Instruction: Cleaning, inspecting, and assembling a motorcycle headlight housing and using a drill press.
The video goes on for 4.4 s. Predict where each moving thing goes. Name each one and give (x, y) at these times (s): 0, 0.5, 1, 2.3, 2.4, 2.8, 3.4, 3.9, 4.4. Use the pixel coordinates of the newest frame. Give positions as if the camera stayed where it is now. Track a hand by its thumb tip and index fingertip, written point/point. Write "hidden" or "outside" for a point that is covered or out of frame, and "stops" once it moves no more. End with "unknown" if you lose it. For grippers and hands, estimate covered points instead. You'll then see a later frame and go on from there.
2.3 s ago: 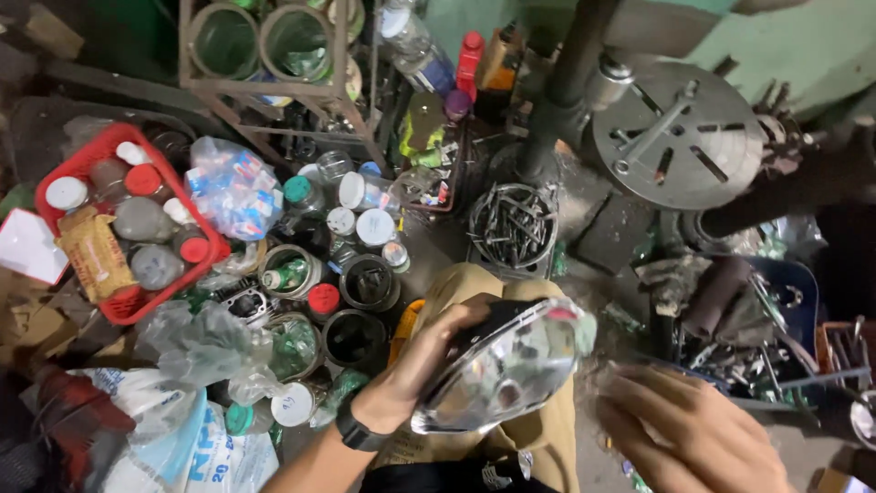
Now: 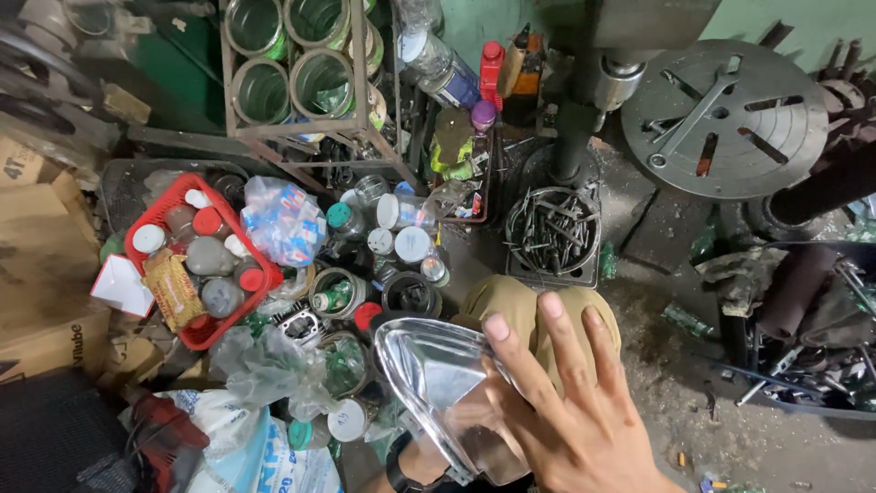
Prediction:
chrome headlight housing: (449, 394) (457, 398) (461, 407) (464, 391) (458, 392) (470, 393) (495, 395) (484, 372) (488, 367)
right hand: (493, 410)/(487, 373) (501, 418)/(493, 386) (502, 431)/(501, 401) (504, 428)/(501, 388) (506, 425)/(504, 382) (510, 399)/(518, 372) (507, 383)/(518, 348) (492, 387)/(487, 340) (496, 382)/(497, 350)

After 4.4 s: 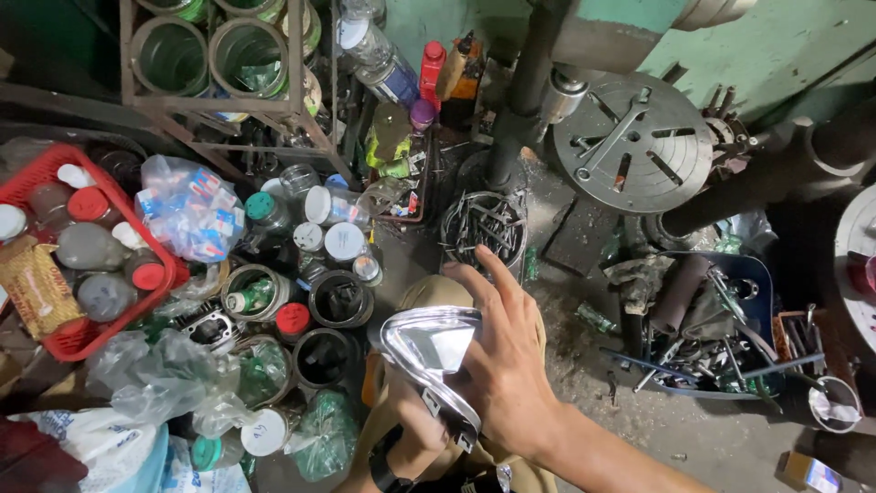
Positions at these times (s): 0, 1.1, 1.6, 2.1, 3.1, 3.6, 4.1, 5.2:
chrome headlight housing: (435, 363) (416, 404) (412, 401) (389, 329) (630, 328) (699, 163) (660, 161) (660, 161)
left hand: (438, 486)/(447, 445) (385, 347)/(441, 340) (376, 351)/(417, 336) (356, 315)/(396, 295) (558, 292)/(573, 294) (438, 303)/(434, 286) (420, 316)/(421, 299) (479, 295)/(480, 282)
right hand: (452, 377)/(453, 344) (461, 386)/(468, 361) (447, 380)/(466, 363) (533, 355)/(543, 343) (626, 384)/(613, 359) (672, 186)/(684, 194) (692, 207)/(692, 207) (570, 180)/(559, 164)

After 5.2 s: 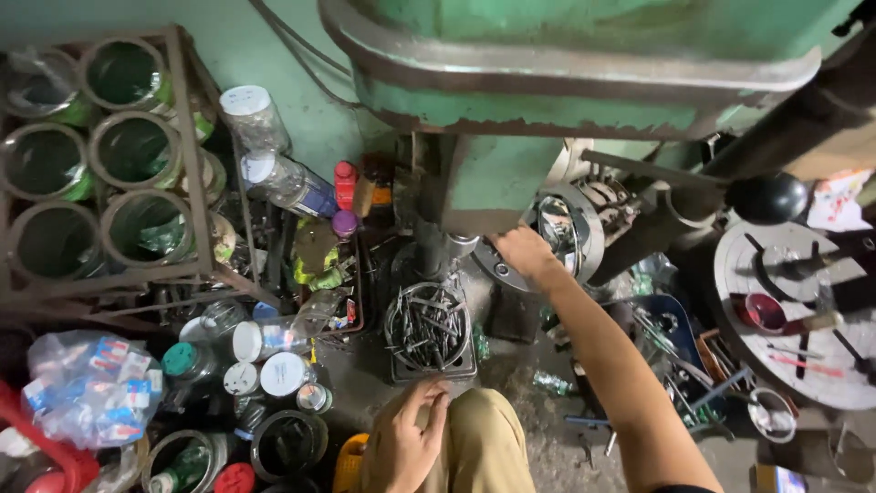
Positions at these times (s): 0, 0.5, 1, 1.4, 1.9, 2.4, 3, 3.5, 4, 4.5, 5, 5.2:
metal chuck key: hidden hidden (485, 278) (476, 266) (477, 253) (475, 255) (414, 255) (386, 278) (457, 237) (510, 207) stops
small metal drill bit: hidden hidden hidden hidden hidden hidden hidden hidden (615, 452) (653, 444) hidden hidden
red cap of bit case: (794, 327) (794, 327) (794, 327) (794, 327) (794, 327) (794, 327) (794, 327) (794, 327) (794, 327) (794, 327) (793, 294) (833, 309)
translucent tube of bit case: (821, 322) (821, 322) (821, 322) (821, 322) (821, 322) (821, 322) (821, 322) (821, 322) (821, 322) (821, 322) (823, 286) outside
left hand: (443, 397)/(441, 382) (452, 377)/(451, 355) (483, 299)/(476, 279) (469, 281)/(470, 274) (489, 272)/(479, 268) (507, 273)/(494, 259) (437, 266)/(453, 249) (402, 288)/(417, 300) (484, 243)/(463, 258) (528, 320)/(515, 324) (557, 369)/(551, 359) (574, 380)/(573, 366)
right hand: (505, 246)/(491, 233) (514, 243)/(506, 233) (519, 287)/(503, 277) (515, 279)/(491, 268) (505, 264)/(499, 252) (605, 188)/(554, 159) (489, 298)/(502, 239) (461, 273)/(465, 266) (617, 460)/(610, 456) (648, 441)/(642, 446) (798, 286)/(807, 294) (826, 315)/(830, 337)

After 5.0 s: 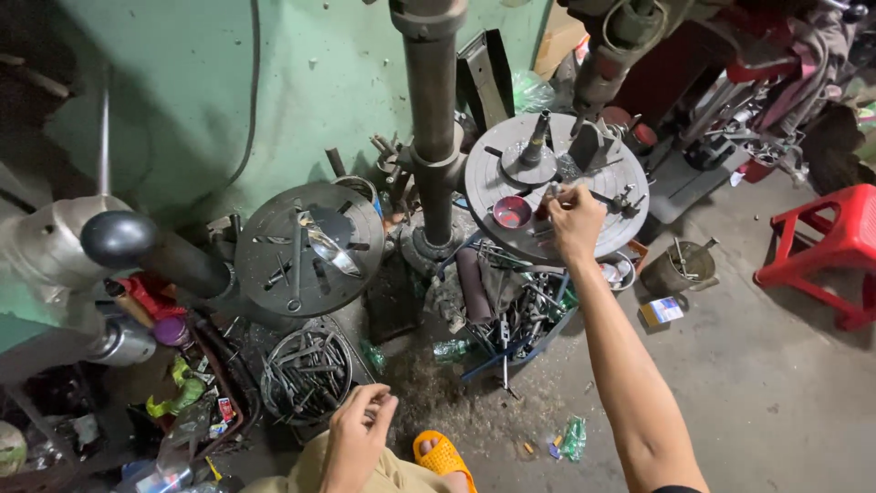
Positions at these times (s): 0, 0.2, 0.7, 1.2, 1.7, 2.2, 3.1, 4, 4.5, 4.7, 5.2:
small metal drill bit: hidden hidden hidden hidden hidden (362, 451) outside outside (316, 478) outside hidden
red cap of bit case: (543, 210) (557, 218) (360, 451) outside outside outside outside outside outside outside outside
translucent tube of bit case: (556, 193) (584, 207) (450, 365) outside outside hidden hidden hidden hidden outside outside
left hand: (391, 400)/(386, 390) (400, 407)/(395, 393) (388, 448)/(394, 426) outside/(278, 463) outside outside/(247, 487) outside/(295, 468) outside/(302, 474) outside/(279, 478) outside outside
right hand: (554, 194)/(563, 197) (569, 218)/(582, 234) (478, 362)/(485, 362) (355, 489)/(372, 482) outside (366, 477)/(363, 455) outside/(314, 490) outside outside/(327, 476) (364, 469)/(354, 423) outside/(327, 470)

